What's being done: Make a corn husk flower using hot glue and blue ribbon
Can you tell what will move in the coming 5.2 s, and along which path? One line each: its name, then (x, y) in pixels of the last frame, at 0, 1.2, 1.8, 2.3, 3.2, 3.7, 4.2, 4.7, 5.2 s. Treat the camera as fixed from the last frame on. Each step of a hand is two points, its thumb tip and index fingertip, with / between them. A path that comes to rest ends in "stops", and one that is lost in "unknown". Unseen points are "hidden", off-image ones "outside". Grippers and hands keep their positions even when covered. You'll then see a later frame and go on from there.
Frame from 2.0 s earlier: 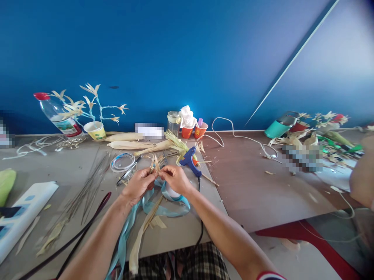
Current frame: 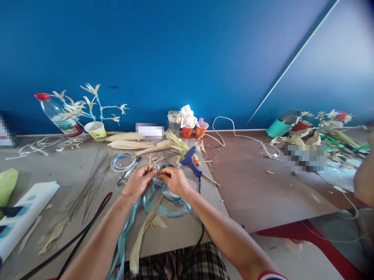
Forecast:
small corn husk flower on a wire stem: (152, 165) (158, 167) (163, 166) (164, 165) (163, 165) (164, 167) (162, 164) (150, 160) (144, 160)
left hand: (159, 171)/(155, 174) (156, 170)/(160, 170) (159, 176)/(160, 169) (160, 176)/(157, 174) (161, 175)/(160, 175) (162, 175)/(161, 174) (160, 175)/(158, 174) (149, 170)/(146, 167) (145, 167)/(142, 165)
right hand: (160, 176)/(157, 180) (166, 165)/(169, 167) (167, 163)/(171, 164) (168, 163)/(171, 164) (168, 163)/(172, 165) (168, 164)/(171, 165) (172, 159)/(173, 160) (185, 152)/(184, 158) (190, 166)/(196, 159)

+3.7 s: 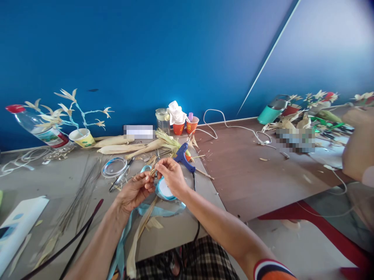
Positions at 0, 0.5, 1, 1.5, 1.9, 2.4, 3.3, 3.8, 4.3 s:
small corn husk flower on a wire stem: (153, 169) (151, 166) (138, 163) (133, 164) stops
blue hot glue gun: (183, 154) (183, 154) (183, 154) (180, 155) (180, 155) (182, 148) (154, 175) (149, 179) (150, 179)
left hand: (151, 178)/(151, 177) (150, 177)/(148, 177) (139, 173)/(135, 171) (134, 171)/(131, 170) stops
right hand: (156, 165)/(161, 166) (161, 160)/(163, 161) (174, 150)/(175, 156) (183, 164)/(189, 156) (183, 170)/(186, 159) (183, 162)/(185, 150) (159, 191)/(156, 185) (153, 195)/(160, 191) (153, 194)/(162, 191)

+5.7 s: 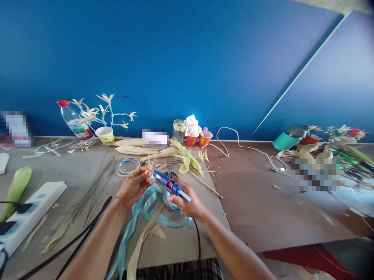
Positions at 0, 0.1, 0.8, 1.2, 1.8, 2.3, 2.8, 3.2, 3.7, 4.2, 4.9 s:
small corn husk flower on a wire stem: (150, 164) (149, 164) (150, 164) (149, 164) (149, 165) (153, 165) (157, 167) (165, 171) (169, 173) (170, 174) (173, 178)
blue hot glue gun: (167, 183) (167, 183) (170, 181) (167, 183) (188, 164) (191, 165) (194, 168) stops
left hand: (150, 172)/(148, 171) (149, 172)/(148, 170) (151, 173)/(148, 172) (150, 172)/(148, 170) (149, 172)/(146, 170) (152, 174)/(150, 172) (155, 176)/(153, 174) (164, 181)/(162, 179) (167, 183)/(164, 181) (170, 184)/(165, 184) (169, 187)/(167, 189)
right hand: (167, 196)/(176, 195) (167, 198)/(176, 195) (169, 194)/(175, 193) (168, 198)/(176, 196) (186, 175)/(189, 170) (190, 173)/(195, 169) (190, 169)/(185, 167) (171, 179)/(167, 179) (169, 180)/(167, 180) (169, 181)/(168, 181) (171, 182)/(172, 181)

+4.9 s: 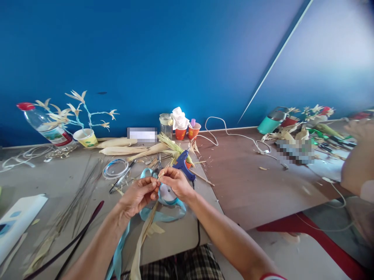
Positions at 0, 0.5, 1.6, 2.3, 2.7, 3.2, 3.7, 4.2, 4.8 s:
small corn husk flower on a wire stem: (162, 174) (163, 172) (160, 169) (159, 168) (163, 171) (159, 170) (155, 167) (143, 163) (128, 162)
left hand: (158, 184)/(157, 186) (159, 184)/(159, 186) (156, 178)/(155, 180) (157, 180)/(157, 179) (160, 182)/(160, 181) (157, 180)/(157, 179) (153, 179)/(151, 176) (143, 174)/(141, 173) (131, 170)/(131, 169)
right hand: (159, 179)/(161, 178) (159, 180)/(160, 181) (160, 176)/(160, 177) (168, 167)/(164, 171) (167, 165)/(168, 175) (168, 168)/(169, 174) (171, 163)/(171, 173) (172, 167)/(170, 167) (177, 160)/(176, 160)

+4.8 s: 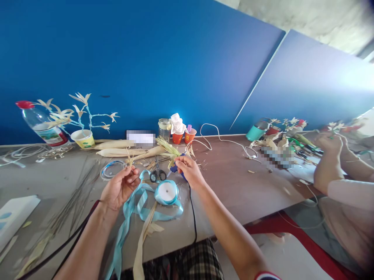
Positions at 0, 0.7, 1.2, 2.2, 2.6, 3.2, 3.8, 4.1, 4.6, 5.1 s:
small corn husk flower on a wire stem: (130, 163) (130, 163) (131, 163) (135, 164) (141, 165) (141, 165) (152, 168) (155, 170) (157, 175) (161, 180)
thin wooden stick: hidden hidden hidden (203, 177) (185, 153) (147, 164) (152, 168) (156, 168) (157, 171) (158, 174)
left hand: (133, 170)/(133, 169) (132, 170)/(130, 170) (133, 170)/(134, 170) (138, 172)/(138, 171) (144, 172)/(145, 173) (142, 171)/(141, 174) (151, 175)/(150, 175) (154, 177)/(153, 179) (157, 183)/(156, 181) (159, 184)/(160, 182)
right hand: (176, 161)/(175, 161) (160, 175)/(165, 179) (174, 166)/(170, 165) (219, 186)/(216, 188) (197, 175)/(193, 163) (160, 172)/(153, 168) (158, 172)/(158, 179) (159, 169)/(164, 182) (161, 174)/(161, 182) (161, 174)/(165, 187)

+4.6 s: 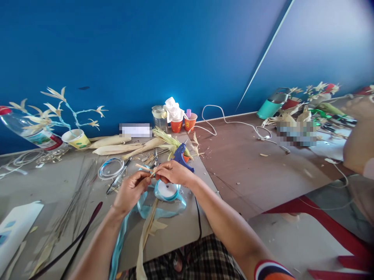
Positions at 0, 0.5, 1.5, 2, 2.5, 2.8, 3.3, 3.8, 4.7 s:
small corn husk flower on a wire stem: (153, 173) (156, 178) (147, 170) (156, 179) (157, 184) (158, 186) (154, 185) (155, 185) (154, 191)
thin wooden stick: (149, 170) (150, 174) (159, 158) (154, 175) (155, 182) (167, 174) (152, 178) (153, 184) (154, 178)
left hand: (153, 181)/(153, 179) (154, 183)/(155, 180) (147, 179)/(147, 182) (155, 186)/(155, 190) (157, 187)/(156, 190) (152, 190)/(150, 192) (153, 189)/(153, 194) (156, 188)/(155, 194) (151, 195)/(151, 199)
right hand: (156, 171)/(158, 180) (155, 172)/(161, 186) (165, 162)/(156, 162) (158, 178)/(156, 182) (157, 181)/(167, 188) (165, 169)/(175, 184) (160, 181)/(153, 183) (155, 181)/(166, 188) (159, 175)/(161, 188)

